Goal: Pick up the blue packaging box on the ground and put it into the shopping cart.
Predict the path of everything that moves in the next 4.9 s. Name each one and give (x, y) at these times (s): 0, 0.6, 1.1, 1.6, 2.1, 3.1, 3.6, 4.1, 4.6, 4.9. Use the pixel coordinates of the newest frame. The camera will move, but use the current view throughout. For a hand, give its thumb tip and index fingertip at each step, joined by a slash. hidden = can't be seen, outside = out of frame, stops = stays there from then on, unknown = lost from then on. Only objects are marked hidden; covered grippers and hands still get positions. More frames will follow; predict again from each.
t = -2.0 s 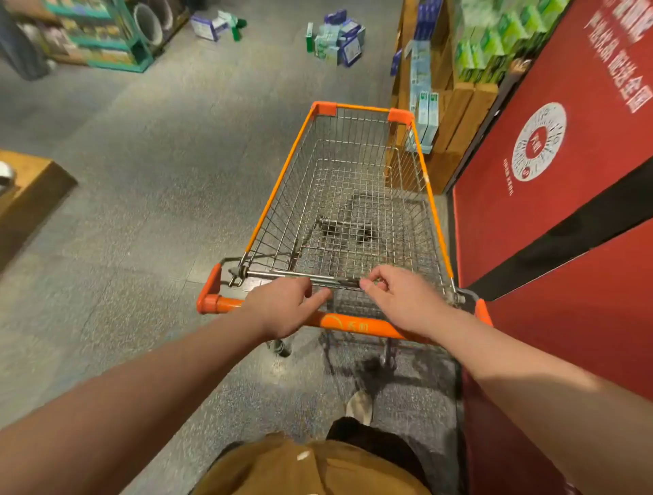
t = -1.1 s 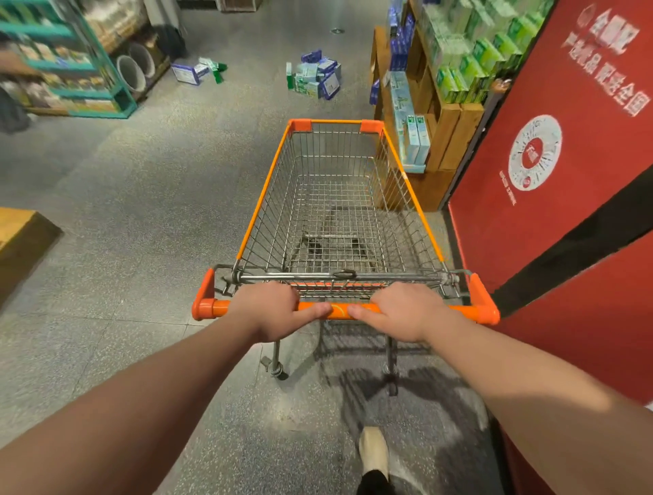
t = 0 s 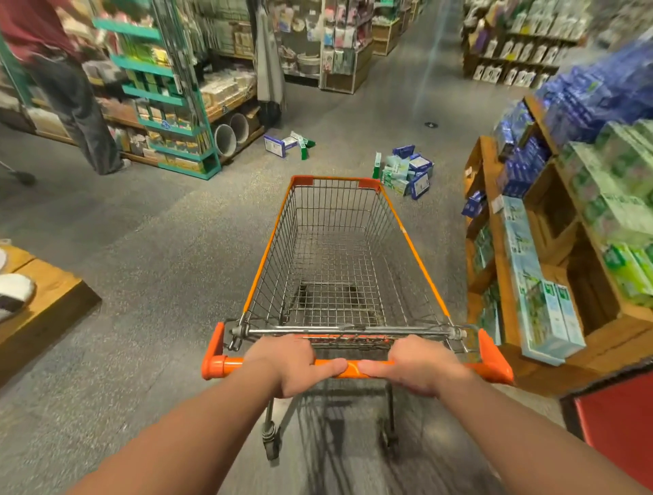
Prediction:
orange-trimmed wire shopping cart: (342, 276) (313, 196) (305, 160) (309, 139) (312, 133) (308, 129) (308, 129) (308, 129) hidden hidden
left hand: (347, 366)/(294, 377) (301, 190)/(270, 203) (285, 136)/(264, 145) (283, 107)/(264, 115) (284, 98)/(268, 109) (368, 76)/(367, 77) (408, 81)/(401, 82) (425, 80)/(416, 85) (435, 98)/(425, 104) (437, 121)/(431, 124)
right hand: (356, 368)/(405, 379) (304, 189)/(335, 204) (288, 132)/(312, 153) (286, 104)/(304, 122) (286, 93)/(304, 112) (374, 72)/(386, 81) (424, 75)/(431, 83) (433, 78)/(439, 85) (439, 102)/(442, 107) (442, 125)/(443, 130)

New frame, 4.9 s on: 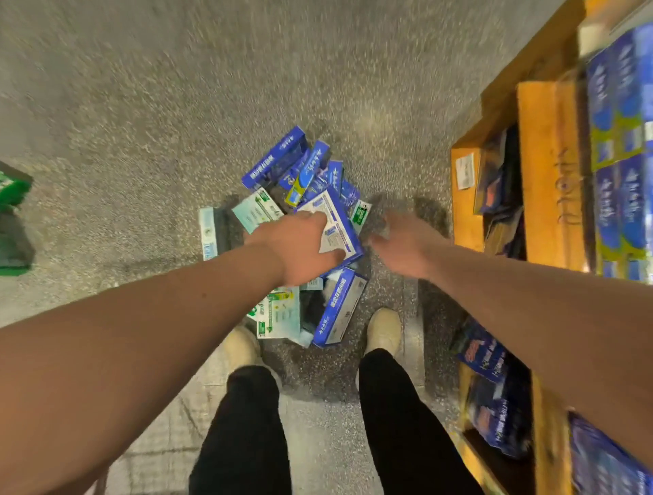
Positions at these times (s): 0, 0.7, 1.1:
left hand: (343, 251)/(321, 226) (334, 226)/(362, 219) (335, 226)/(354, 225)
right hand: (372, 234)/(383, 229) (331, 289)/(361, 288) (329, 299)/(347, 295)

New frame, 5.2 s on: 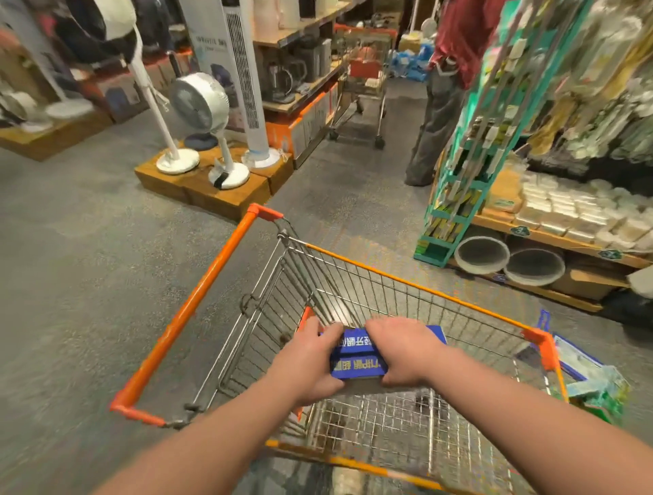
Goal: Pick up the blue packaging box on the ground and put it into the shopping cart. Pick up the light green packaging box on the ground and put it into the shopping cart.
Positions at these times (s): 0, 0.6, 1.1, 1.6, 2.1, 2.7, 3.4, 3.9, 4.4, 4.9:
blue toothpaste box with yellow lettering: (362, 368) (351, 364) (335, 373) (330, 370) (332, 388) stops
blue toothpaste box with white lettering: (362, 341) (342, 359) (324, 370) (319, 360) (325, 372) stops
left hand: (351, 380)/(345, 329) (347, 391)/(322, 366) (347, 411)/(314, 398) (336, 404)/(309, 378) (360, 356)/(351, 341) outside unknown
right hand: (377, 375)/(372, 339) (346, 361)/(330, 354) (338, 372)/(315, 356) (339, 363)/(323, 338) (389, 348)/(389, 325) outside unknown

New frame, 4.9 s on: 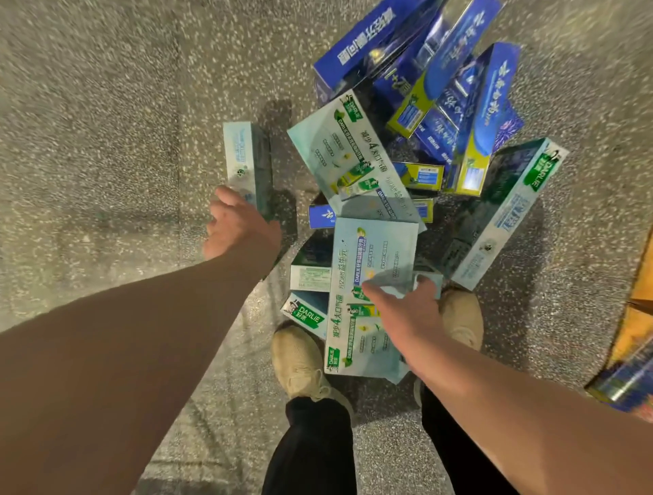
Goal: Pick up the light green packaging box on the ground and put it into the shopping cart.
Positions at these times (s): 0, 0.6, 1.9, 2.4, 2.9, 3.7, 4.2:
light green Darlie toothpaste box: (246, 179) (268, 190) hidden hidden hidden hidden outside
light green Darlie toothpaste box: (370, 296) (358, 284) hidden hidden hidden hidden hidden
left hand: (278, 224)/(229, 199) (267, 231)/(241, 221) unknown
right hand: (362, 282)/(404, 282) (357, 273)/(372, 268) unknown

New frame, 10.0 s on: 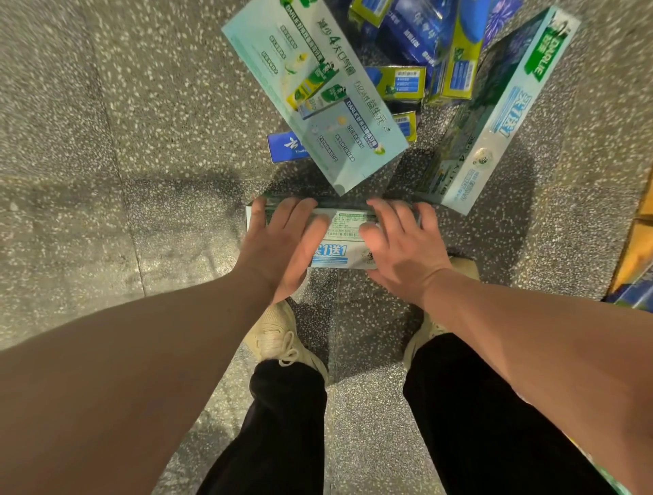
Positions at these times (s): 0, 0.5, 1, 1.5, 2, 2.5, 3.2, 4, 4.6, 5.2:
pair of light green toothpaste boxes: (338, 238) (340, 238) (266, 258) hidden hidden hidden outside outside hidden hidden
left hand: (301, 270)/(316, 213) (308, 259)/(308, 199) (174, 303)/(145, 160) unknown
right hand: (378, 271)/(371, 227) (362, 270)/(367, 205) (336, 353)/(287, 113) unknown

